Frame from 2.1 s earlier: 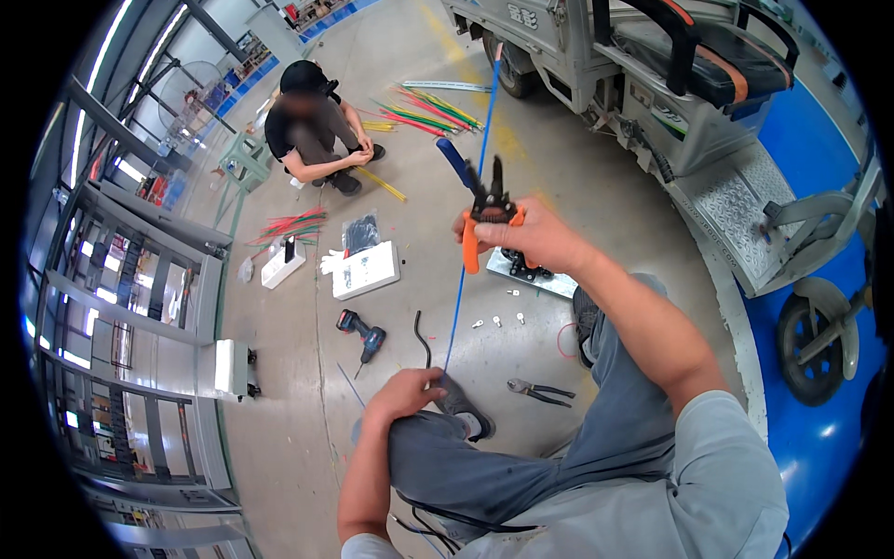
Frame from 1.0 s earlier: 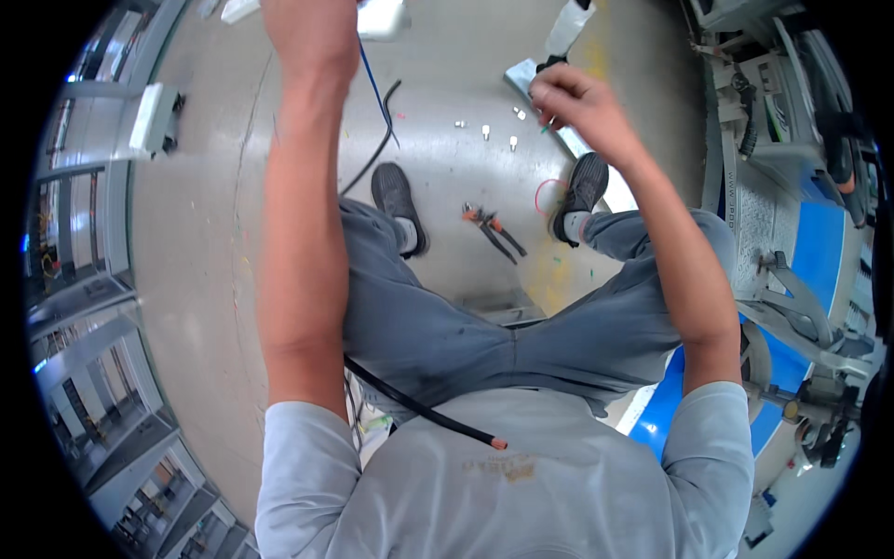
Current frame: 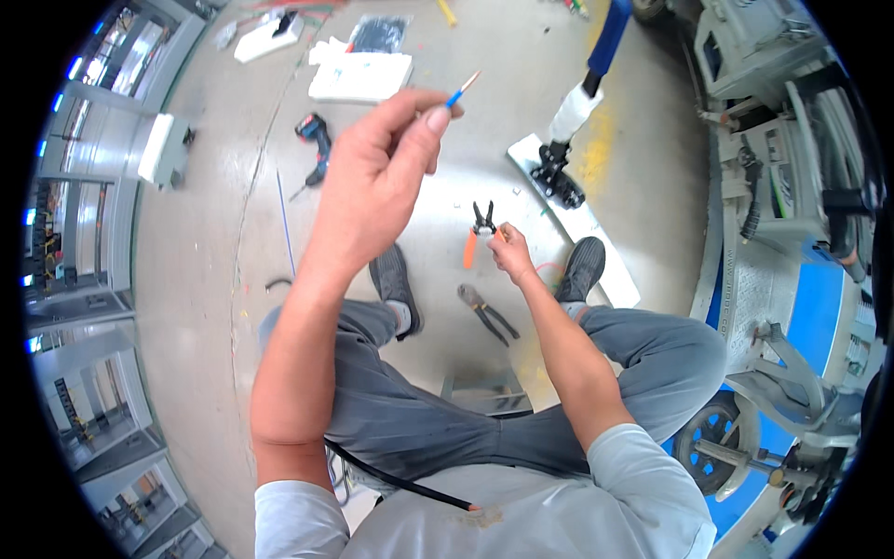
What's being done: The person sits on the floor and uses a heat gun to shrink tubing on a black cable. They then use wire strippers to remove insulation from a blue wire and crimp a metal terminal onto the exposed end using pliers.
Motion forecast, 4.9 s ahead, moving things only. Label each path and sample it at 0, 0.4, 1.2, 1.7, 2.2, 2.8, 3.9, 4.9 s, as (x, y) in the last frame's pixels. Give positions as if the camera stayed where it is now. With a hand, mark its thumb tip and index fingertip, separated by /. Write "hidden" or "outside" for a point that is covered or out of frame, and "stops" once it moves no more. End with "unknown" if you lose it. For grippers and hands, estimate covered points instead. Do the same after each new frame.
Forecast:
orange-handled wire strippers: (483, 229) (546, 154) (588, 195) (603, 209) (604, 215) (602, 212) (641, 190) (588, 185)
blue wire: (455, 99) (485, 112) (515, 152) (518, 157) (518, 162) (514, 159) (521, 152) (511, 175)
left hand: (442, 116)/(454, 115) (477, 132)/(487, 132) (502, 168)/(510, 154) (507, 177)/(518, 156) (508, 179)/(519, 163) (497, 177)/(514, 166) (513, 169)/(528, 142) (500, 186)/(516, 162)
right hand: (487, 240)/(496, 242) (535, 160)/(522, 148) (528, 201)/(523, 113) (551, 200)/(552, 107) (554, 205)/(547, 114) (563, 198)/(551, 124) (561, 187)/(525, 167) (545, 202)/(526, 191)

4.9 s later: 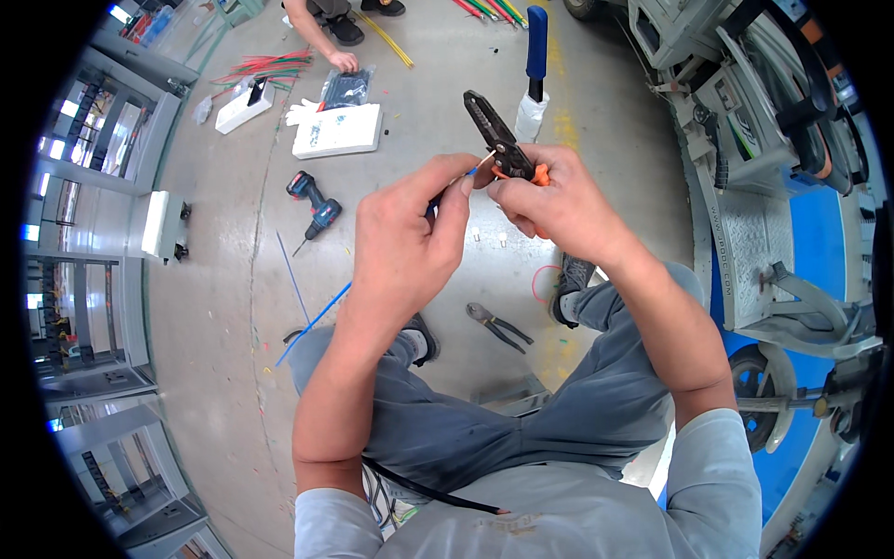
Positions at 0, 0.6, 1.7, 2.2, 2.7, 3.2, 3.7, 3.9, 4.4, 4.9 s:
orange-handled wire strippers: (510, 157) (464, 180) (505, 149) (499, 152) (483, 163) (480, 168) (481, 166) (479, 168) stops
blue wire: (468, 175) (390, 197) (453, 155) (453, 161) (451, 168) stops
left hand: (460, 185)/(470, 165) (463, 175)/(464, 174) (450, 168)/(460, 141) (450, 174)/(455, 153) (449, 175)/(450, 160) (448, 177)/(449, 168) (450, 177)/(450, 170) (449, 176)/(450, 171) (452, 178)/(458, 174) (452, 182)/(457, 176)
right hand: (501, 191)/(487, 188) (475, 236)/(480, 191) (494, 194)/(480, 203) (491, 192)/(484, 202) (479, 201)/(482, 214) (474, 204)/(480, 215) (474, 204)/(482, 215) (473, 204)/(485, 214) (474, 211)/(488, 226) (474, 210)/(490, 225)

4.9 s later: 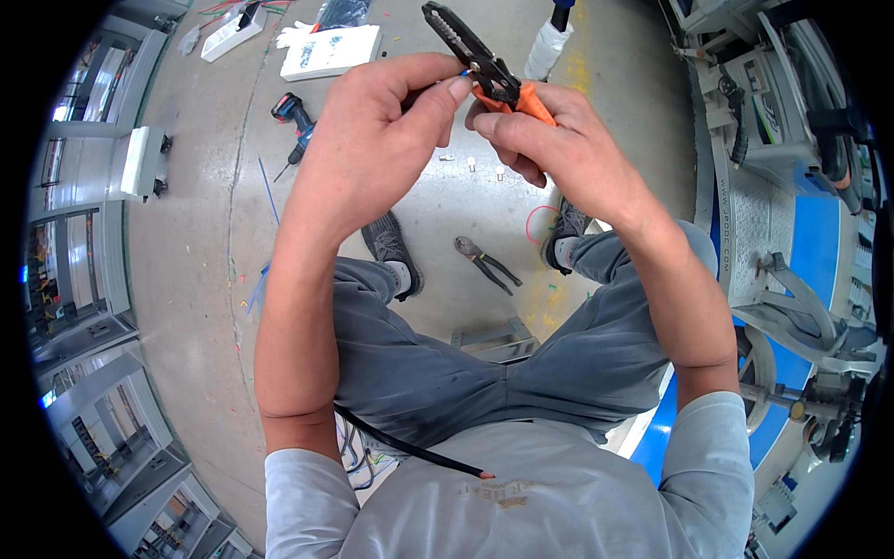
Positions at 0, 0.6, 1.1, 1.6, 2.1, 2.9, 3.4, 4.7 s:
orange-handled wire strippers: (496, 81) (495, 87) (495, 88) (509, 116) (514, 95) (561, 108) (545, 127) (547, 155)
blue wire: (464, 74) (462, 78) (463, 77) (465, 108) (466, 99) (454, 104) (439, 108) (493, 148)
left hand: (463, 86)/(469, 84) (465, 89)/(467, 95) (466, 89)/(471, 95) (459, 123)/(469, 120) (460, 115)/(459, 101) (456, 134)/(474, 102) (444, 144)/(463, 109) (488, 164)/(501, 135)
right hand: (488, 122)/(503, 145) (490, 137)/(495, 153) (489, 130)/(499, 150) (507, 178)/(493, 195) (504, 147)/(499, 181) (584, 123)/(452, 260) (567, 146)/(434, 292) (586, 180)/(458, 329)

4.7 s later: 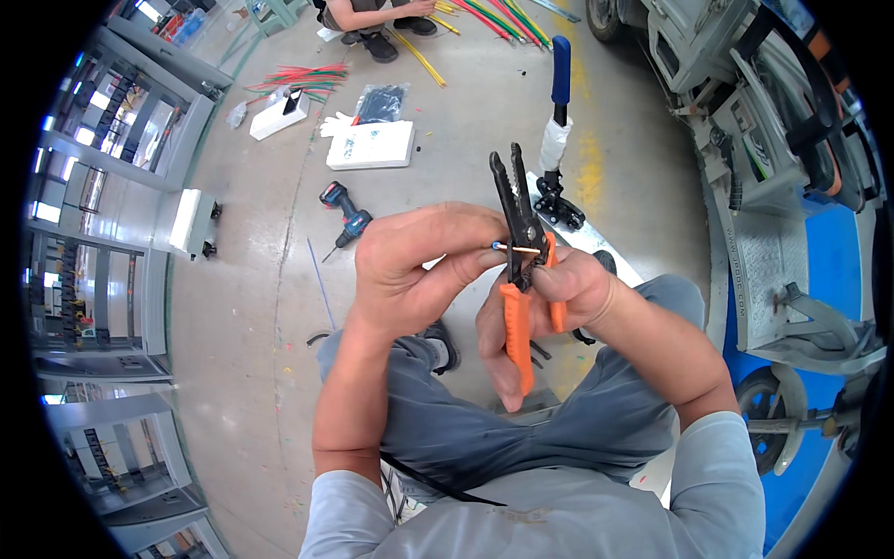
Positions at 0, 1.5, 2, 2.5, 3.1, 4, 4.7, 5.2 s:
orange-handled wire strippers: (525, 249) (522, 250) (513, 233) (514, 211) (525, 196) (536, 225) (565, 148) (574, 150)
blue wire: (497, 246) (502, 264) (492, 247) (477, 215) (485, 184) (509, 208) (502, 185) (516, 192)
left hand: (496, 256)/(501, 238) (492, 270)/(506, 246) (477, 252)/(491, 233) (474, 224)/(477, 215) (474, 197)/(482, 182) (498, 208)/(502, 196) (499, 193)/(511, 190) (516, 203)/(525, 194)
right hand: (547, 260)/(480, 358) (541, 271)/(504, 332) (522, 246)/(513, 288) (526, 213)/(485, 254) (557, 220)/(465, 229) (570, 265)/(489, 267) (521, 180)/(529, 184) (531, 174)/(535, 182)

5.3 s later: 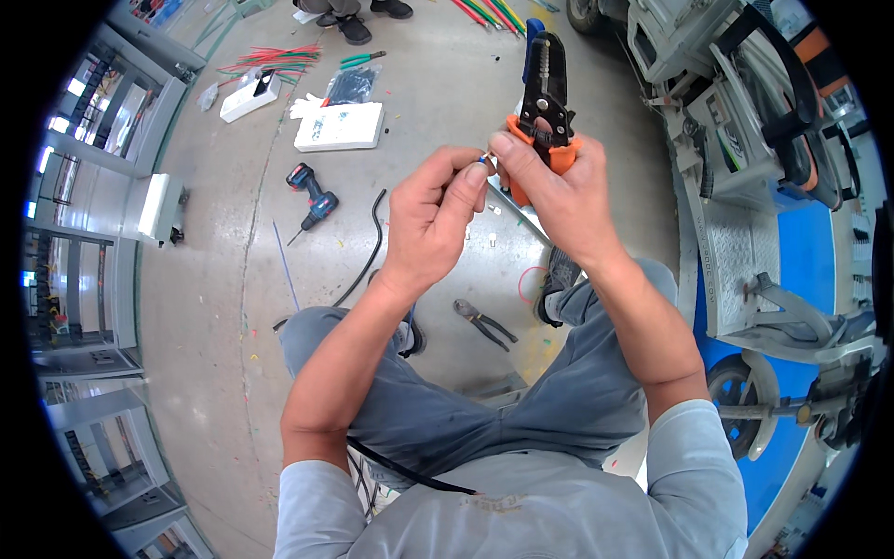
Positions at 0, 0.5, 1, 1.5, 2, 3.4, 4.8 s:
orange-handled wire strippers: (543, 122) (488, 220) (499, 281) (515, 286) stops
blue wire: (483, 162) (374, 210) (350, 243) (372, 130) (357, 304) (494, 309) (508, 310)
thick black cable with stripped copper end: (405, 474) (405, 474) (405, 474) (405, 474) (381, 415) (448, 415) (457, 414)
left hand: (480, 170)/(490, 168) (341, 114)/(360, 106) (350, 118)/(354, 107) (366, 150)/(371, 141) (351, 318)/(362, 312) (491, 323)/(494, 303) (500, 326)/(508, 299)
right hand: (498, 142)/(502, 150) (480, 224)/(502, 240) (482, 294)/(482, 283) (465, 486)/(439, 493) (451, 422)/(439, 411) (517, 323)/(497, 285) (527, 327)/(510, 287)

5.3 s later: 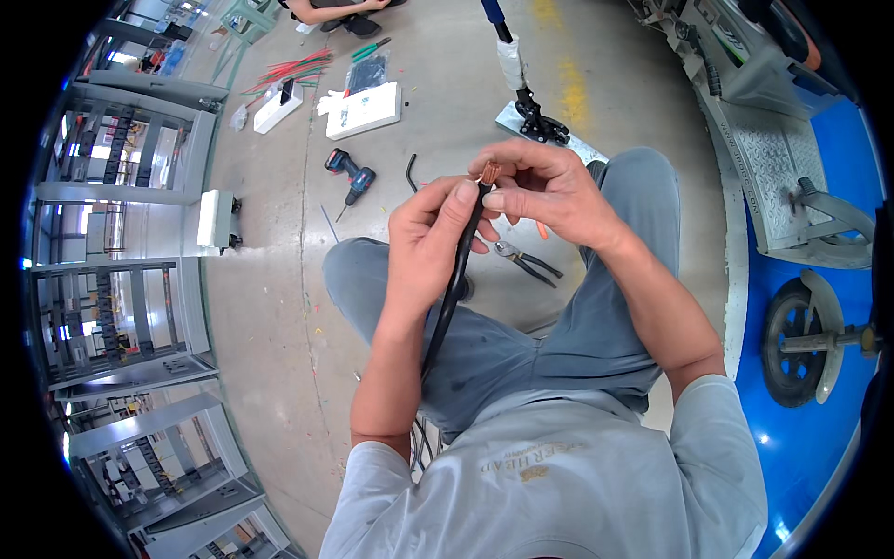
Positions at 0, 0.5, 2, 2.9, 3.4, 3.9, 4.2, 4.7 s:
blue wire: (474, 186) (457, 239) hidden (395, 211) (413, 240) (412, 251) (418, 253) (424, 285)
thick black cable with stripped copper end: (450, 300) (448, 293) (353, 198) (399, 265) (424, 295) (426, 306) (432, 307) (438, 310)
silver metal terminal lug: hidden hidden (470, 174) (406, 122) (461, 150) (457, 160) (466, 165) (471, 164)
left hand: (470, 188)/(488, 188) (477, 172)/(501, 183) (338, 191)/(360, 193) (402, 166)/(426, 174) (419, 195)/(447, 207) (421, 201)/(448, 204) (430, 202)/(458, 204) (458, 218)/(469, 197)
right hand: (491, 200)/(473, 172) (497, 194)/(480, 169) (485, 183)/(484, 174) (451, 143)/(454, 141) (472, 163)/(475, 164) (465, 159)/(460, 162) (473, 169)/(471, 171) (474, 165)/(465, 173)

